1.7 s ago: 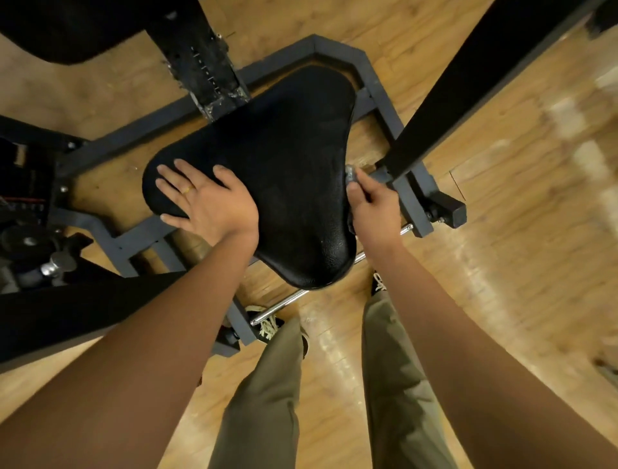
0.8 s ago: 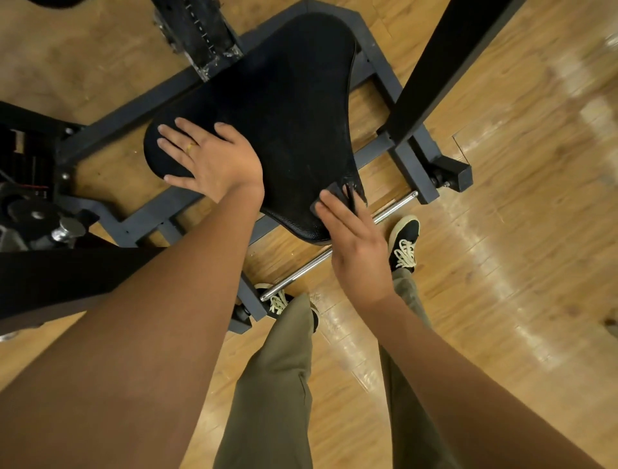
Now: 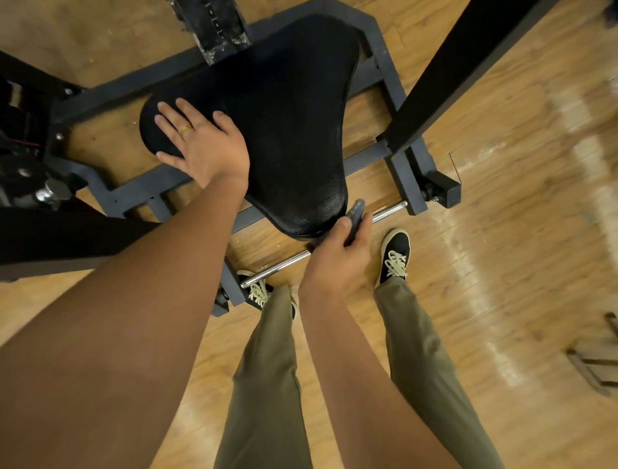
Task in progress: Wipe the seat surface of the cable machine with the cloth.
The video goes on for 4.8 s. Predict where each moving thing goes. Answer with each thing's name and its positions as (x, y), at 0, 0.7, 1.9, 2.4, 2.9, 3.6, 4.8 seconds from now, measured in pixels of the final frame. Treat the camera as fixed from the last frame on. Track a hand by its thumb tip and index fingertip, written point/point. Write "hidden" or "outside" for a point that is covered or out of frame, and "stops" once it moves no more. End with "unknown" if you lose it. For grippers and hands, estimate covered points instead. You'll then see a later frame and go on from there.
gray and yellow cleaning cloth: (351, 221) (303, 207) (249, 181) (238, 205) (228, 198) (208, 180) (144, 158)
left hand: (212, 117)/(175, 103) (257, 266)/(253, 254) (238, 175)/(214, 162) (258, 202)/(234, 192) (229, 198)/(237, 183) (210, 177)/(199, 173) (141, 150)/(142, 145)
right hand: (344, 221)/(366, 208) (307, 214)/(294, 182) (287, 124)/(276, 95) (286, 124)/(276, 93) (274, 130)/(274, 90) (274, 131)/(275, 89) (267, 132)/(276, 92)

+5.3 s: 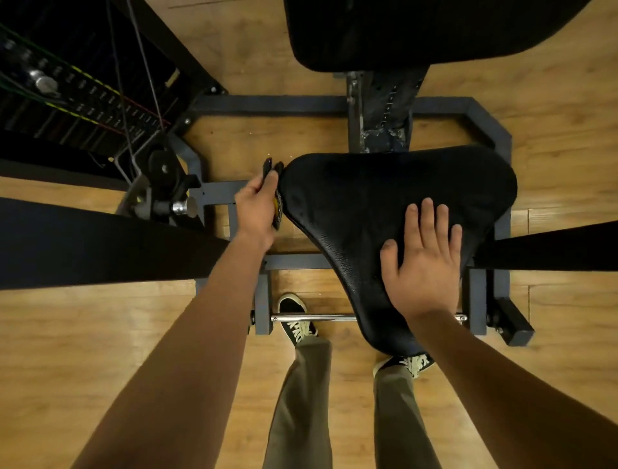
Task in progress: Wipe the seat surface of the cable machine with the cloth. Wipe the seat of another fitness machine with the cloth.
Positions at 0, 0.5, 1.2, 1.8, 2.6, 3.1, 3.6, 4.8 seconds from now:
gray and yellow cleaning cloth: (275, 193) (280, 173) (292, 161) (283, 209) (387, 446) outside outside outside
left hand: (277, 176)/(285, 170) (295, 156)/(302, 151) (297, 147)/(303, 144) (277, 203)/(273, 192) (385, 448)/(375, 420) outside outside outside
right hand: (396, 237)/(420, 205) (396, 237)/(420, 205) (397, 237)/(420, 205) (397, 239)/(419, 204) (414, 391)/(400, 346) outside outside outside

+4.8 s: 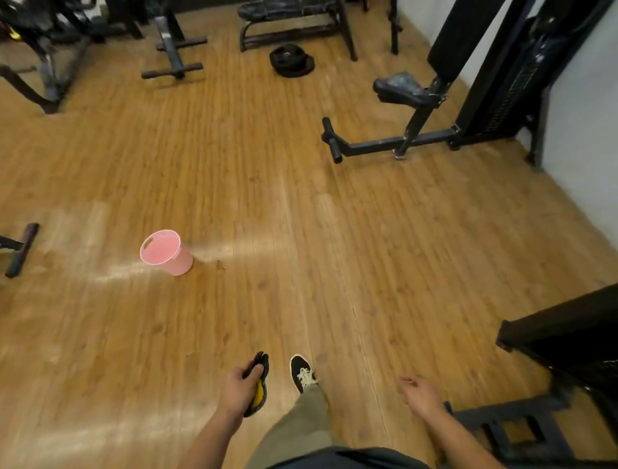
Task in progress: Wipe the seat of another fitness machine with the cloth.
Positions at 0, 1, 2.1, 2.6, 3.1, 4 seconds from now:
gray and yellow cleaning cloth: (258, 385) (317, 119) (376, 68) (410, 71) stops
left hand: (260, 365)/(264, 367) (319, 111)/(323, 109) (381, 65)/(384, 68) (410, 69)/(414, 71) stops
right hand: (399, 381)/(398, 380) (374, 134)/(371, 135) (412, 83)/(416, 86) (419, 89)/(426, 92) stops

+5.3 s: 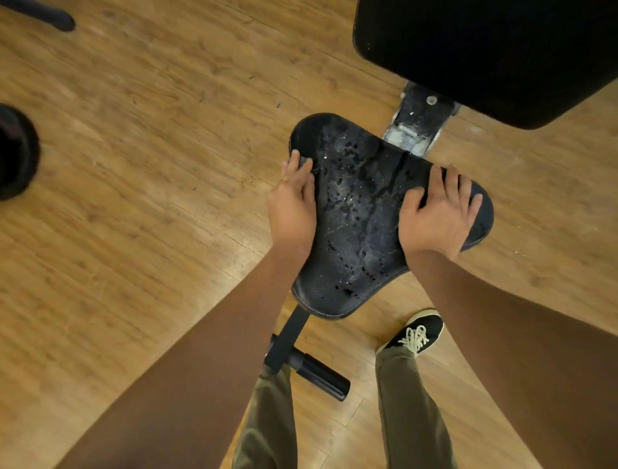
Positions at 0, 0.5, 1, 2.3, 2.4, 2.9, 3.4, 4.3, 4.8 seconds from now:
gray and yellow cleaning cloth: (304, 165) (308, 204) (310, 220) (366, 285) (361, 279) (359, 266) (410, 249) (478, 195) (438, 173)
left hand: (309, 183)/(308, 163) (313, 224)/(316, 201) (313, 242)/(317, 219) (373, 290)/(389, 264) (349, 278)/(357, 245) (311, 277)/(313, 242) (339, 246)/(326, 217) (335, 242)/(314, 217) (332, 245)/(314, 221)
right hand: (425, 188)/(440, 167) (425, 189)/(439, 167) (433, 197)/(442, 171) (441, 207)/(443, 184) (434, 239)/(435, 213) (352, 264)/(383, 240) (413, 243)/(446, 232) (483, 205)/(487, 183) (446, 176)/(432, 161)

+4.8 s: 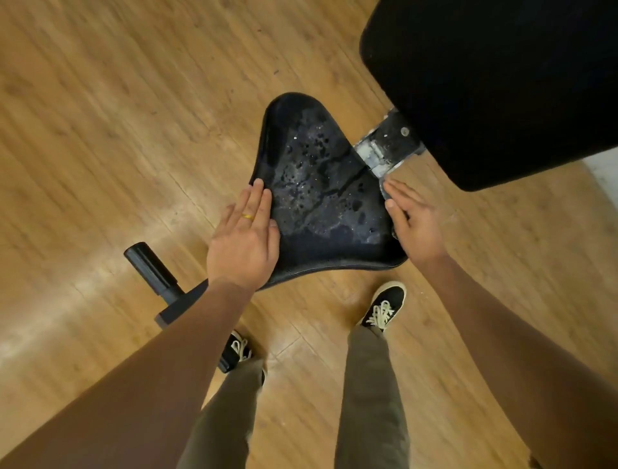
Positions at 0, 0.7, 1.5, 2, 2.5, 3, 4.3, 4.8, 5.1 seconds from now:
gray and yellow cleaning cloth: (386, 195) (382, 187) (334, 124) (328, 121) (345, 133) (326, 117) (332, 131) (351, 160) (350, 154)
right hand: (391, 200)/(386, 183) (386, 192)/(374, 173) (334, 125)/(324, 108) (327, 126)/(316, 109) (351, 141)/(338, 124) (329, 134)/(312, 117) (335, 146)/(320, 129) (356, 173)/(342, 157) (351, 165)/(339, 147)

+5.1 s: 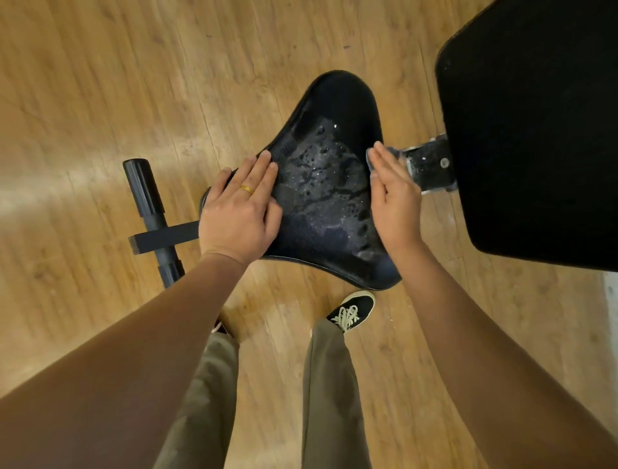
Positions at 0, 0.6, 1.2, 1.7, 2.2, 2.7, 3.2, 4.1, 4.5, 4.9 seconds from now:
gray and yellow cleaning cloth: (380, 162) (407, 217) (397, 228) (398, 218) (393, 209) (389, 202) (385, 196) (363, 218) (362, 216) (366, 185)
right hand: (375, 174)/(372, 151) (397, 222)/(408, 204) (384, 238)/(401, 220) (380, 224)/(398, 204) (377, 216)/(396, 198) (368, 209)/(387, 190) (365, 207)/(384, 184) (344, 227)/(357, 201) (338, 238)/(357, 208) (352, 203)/(366, 176)

